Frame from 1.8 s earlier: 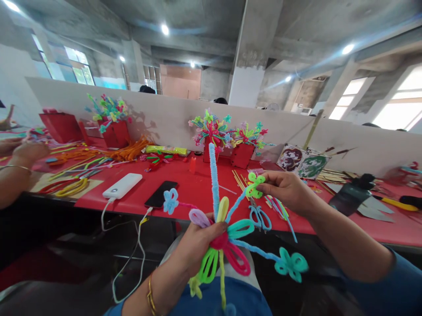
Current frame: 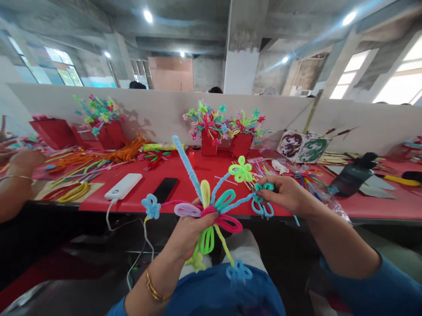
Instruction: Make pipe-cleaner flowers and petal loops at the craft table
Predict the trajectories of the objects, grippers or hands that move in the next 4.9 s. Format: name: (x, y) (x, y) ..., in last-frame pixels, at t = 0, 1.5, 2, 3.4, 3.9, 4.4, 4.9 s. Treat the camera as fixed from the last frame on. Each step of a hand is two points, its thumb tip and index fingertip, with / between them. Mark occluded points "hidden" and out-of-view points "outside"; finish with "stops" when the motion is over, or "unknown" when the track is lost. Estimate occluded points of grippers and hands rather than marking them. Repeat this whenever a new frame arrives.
multicolored pipe-cleaner flower with blue stem: (209, 215) (209, 214) (199, 208) (207, 212) (192, 204) (196, 208) (199, 209)
left hand: (219, 211)/(218, 203) (217, 207)/(213, 203) (208, 202)/(204, 193) (216, 206)/(213, 205) (202, 198)/(199, 197) (204, 203)/(203, 202) (205, 203)/(203, 199)
right hand: (257, 194)/(255, 192) (250, 176)/(250, 183) (258, 175)/(249, 172) (239, 183)/(242, 184) (235, 199)/(228, 191) (215, 220)/(206, 213) (240, 189)/(234, 179)

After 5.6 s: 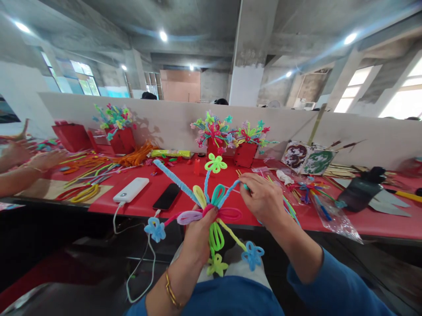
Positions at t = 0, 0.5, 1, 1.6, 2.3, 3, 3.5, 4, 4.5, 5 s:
multicolored pipe-cleaner flower with blue stem: (210, 212) (208, 213) (208, 213) (205, 211) (235, 205) (220, 225) (206, 217) (203, 217) (204, 215) (211, 219)
left hand: (218, 207)/(213, 204) (216, 207)/(213, 205) (215, 208)/(215, 206) (212, 205)/(216, 205) (203, 221)/(202, 219) (222, 224)/(218, 217) (210, 214)/(206, 216) (208, 213)/(204, 213) (208, 211)/(206, 209) (216, 215)/(212, 213)
right hand: (244, 184)/(236, 181) (244, 199)/(255, 166) (251, 191)/(247, 187) (224, 219)/(216, 215) (249, 201)/(243, 202) (234, 220)/(229, 226) (257, 215)/(250, 207) (259, 216)/(257, 221) (257, 202)/(257, 207) (259, 192)/(258, 194)

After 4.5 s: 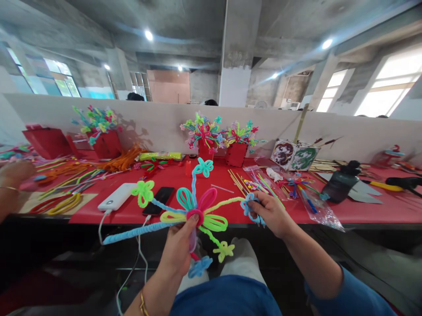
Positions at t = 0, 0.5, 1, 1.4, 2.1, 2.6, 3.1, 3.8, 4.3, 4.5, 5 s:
multicolored pipe-cleaner flower with blue stem: (194, 218) (202, 222) (197, 219) (193, 215) (198, 221) (202, 221) (202, 221) (191, 213) (204, 221) (206, 219) (212, 218)
left hand: (198, 214)/(197, 212) (207, 218)/(203, 215) (201, 214)/(200, 213) (195, 211)/(197, 211) (204, 216)/(201, 214) (207, 217)/(206, 214) (206, 217)/(207, 217) (194, 210)/(196, 209) (203, 218)/(208, 218) (201, 218)/(210, 217) (210, 229)/(218, 230)
right hand: (247, 201)/(247, 206) (248, 192)/(247, 193) (246, 190)/(244, 190) (246, 193)/(242, 190) (240, 195)/(237, 197) (240, 190)/(237, 191) (238, 190)/(235, 188) (211, 223)/(205, 218) (226, 201)/(222, 202) (225, 200)/(222, 200) (229, 194)/(228, 194)

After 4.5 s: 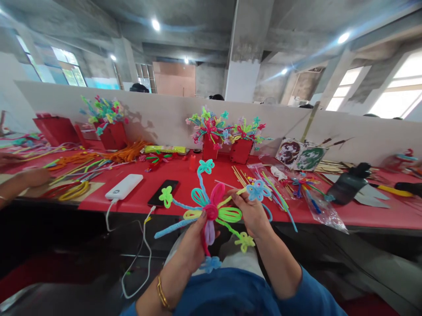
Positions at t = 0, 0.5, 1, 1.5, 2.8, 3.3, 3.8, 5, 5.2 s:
multicolored pipe-cleaner flower with blue stem: (211, 212) (218, 211) (222, 208) (215, 221) (204, 211) (206, 216) (215, 223) (191, 204) (189, 199)
left hand: (206, 211)/(214, 211) (215, 222)/(223, 224) (211, 221)/(207, 211) (215, 223)/(216, 214) (209, 212)/(206, 205) (211, 215)/(209, 213) unknown
right hand: (231, 194)/(228, 194) (236, 188)/(235, 189) (240, 186)/(237, 185) (231, 191)/(228, 190) (248, 201)/(247, 202) (249, 198)/(250, 198) (249, 193)/(251, 197) (239, 209)/(232, 211) (228, 235)/(224, 228)

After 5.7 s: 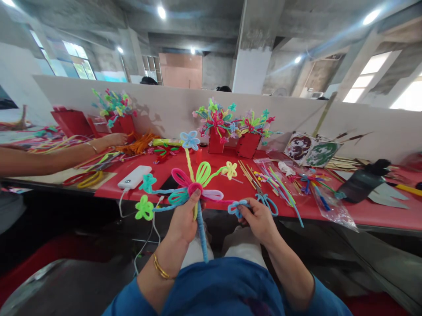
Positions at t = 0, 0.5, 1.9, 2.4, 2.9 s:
multicolored pipe-cleaner flower with blue stem: (195, 190) (205, 198) (245, 157) (269, 146) (258, 153)
left hand: (200, 189)/(198, 195) (209, 198)/(208, 201) (218, 226)/(218, 227) unknown
right hand: (237, 206)/(236, 209) (246, 195)/(245, 197) (246, 182)/(244, 179) (261, 170)/(259, 168) (249, 181)/(247, 180)

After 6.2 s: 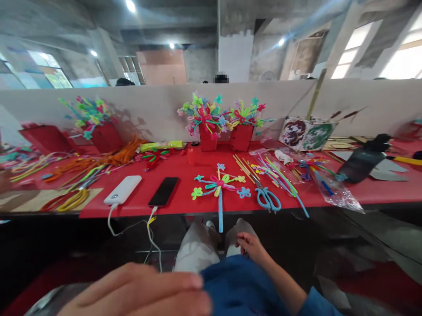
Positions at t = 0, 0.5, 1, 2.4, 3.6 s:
multicolored pipe-cleaner flower with blue stem: (220, 184) (220, 184) (220, 184) (226, 190) (250, 195)

